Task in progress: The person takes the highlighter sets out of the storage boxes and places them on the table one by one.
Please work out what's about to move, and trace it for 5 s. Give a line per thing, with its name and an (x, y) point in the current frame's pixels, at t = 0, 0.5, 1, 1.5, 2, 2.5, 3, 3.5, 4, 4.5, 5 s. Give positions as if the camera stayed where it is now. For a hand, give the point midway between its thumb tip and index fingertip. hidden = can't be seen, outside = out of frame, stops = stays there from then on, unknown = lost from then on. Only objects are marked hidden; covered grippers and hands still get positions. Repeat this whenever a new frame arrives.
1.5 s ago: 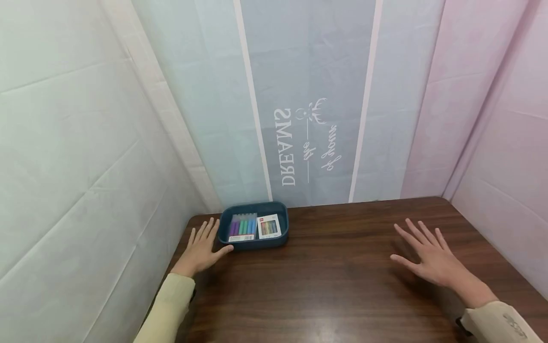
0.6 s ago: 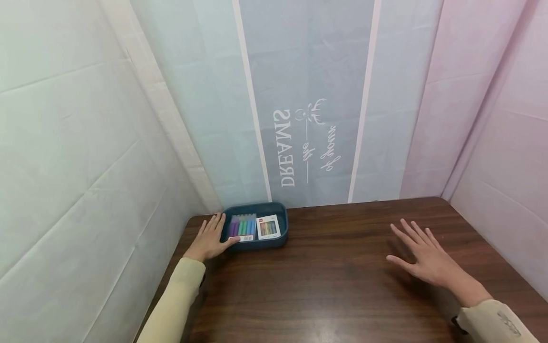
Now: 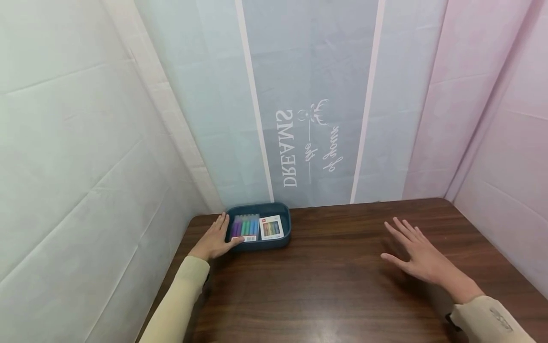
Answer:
dark teal plastic storage box: (257, 226) (266, 228) (275, 230) (289, 231) (303, 232) (317, 233) stops
clear pack of colored highlighters: (245, 228) (253, 229) (261, 231) (273, 232) (286, 233) (299, 234) stops
white box with colored marker picture: (271, 228) (279, 230) (288, 231) (300, 233) (314, 234) (328, 236) stops
right hand: (392, 241) (387, 241) (384, 241) (381, 240) (380, 240) (378, 240) (371, 240) (343, 236) (329, 235) (320, 235) (317, 237)

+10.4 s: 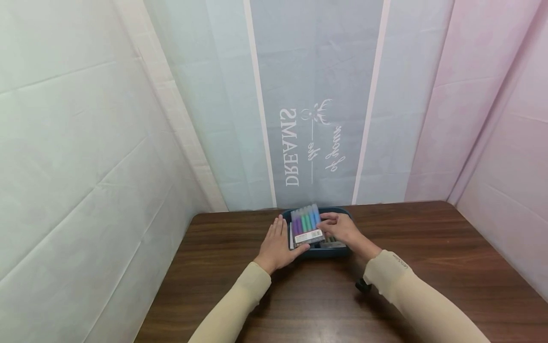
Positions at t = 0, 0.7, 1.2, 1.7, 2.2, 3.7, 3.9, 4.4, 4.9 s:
clear pack of colored highlighters: (307, 225) (313, 223) (318, 223) (323, 223) (328, 225) (341, 236) (343, 238) (349, 243) (352, 249)
right hand: (324, 222) (330, 220) (335, 221) (341, 221) (347, 221) (362, 233) (364, 235) (370, 240) (375, 246)

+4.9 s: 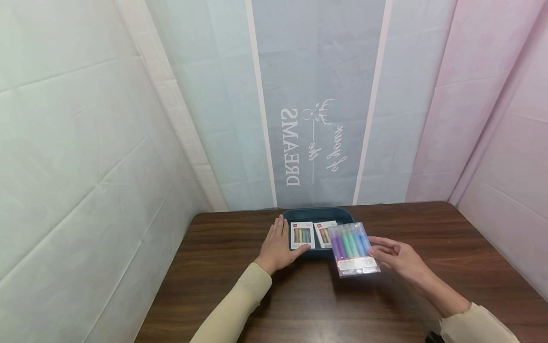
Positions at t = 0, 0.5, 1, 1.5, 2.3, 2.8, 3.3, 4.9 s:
clear pack of colored highlighters: (354, 250) (355, 253) (361, 259) (368, 267) (373, 276) (377, 283) (378, 285) (379, 289)
right hand: (376, 247) (377, 251) (385, 257) (391, 263) (398, 271) (403, 278) (405, 282) (404, 286)

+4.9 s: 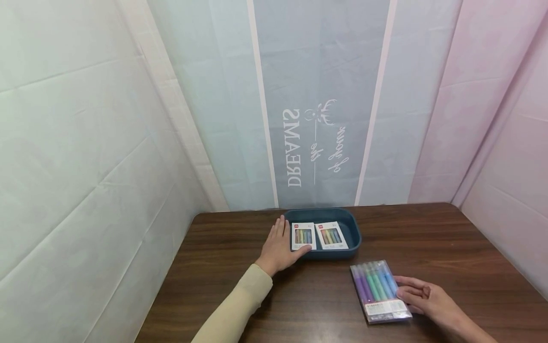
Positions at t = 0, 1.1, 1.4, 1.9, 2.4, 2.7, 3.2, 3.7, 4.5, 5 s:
right hand: (406, 289) (405, 295) (403, 296) (403, 296) (403, 295) (404, 294) (401, 280) (386, 267) (366, 248) (356, 240)

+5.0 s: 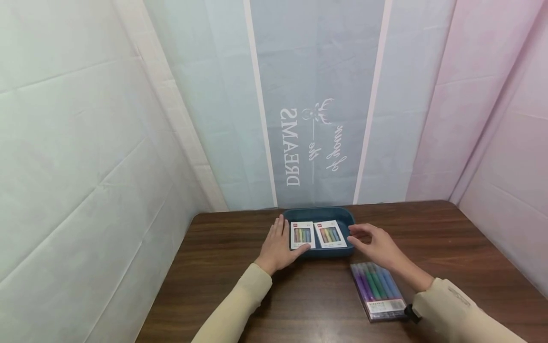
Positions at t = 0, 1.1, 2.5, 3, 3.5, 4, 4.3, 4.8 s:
right hand: (354, 236) (340, 232) (337, 236) (336, 237) (335, 239) (335, 238) (336, 234) (336, 227)

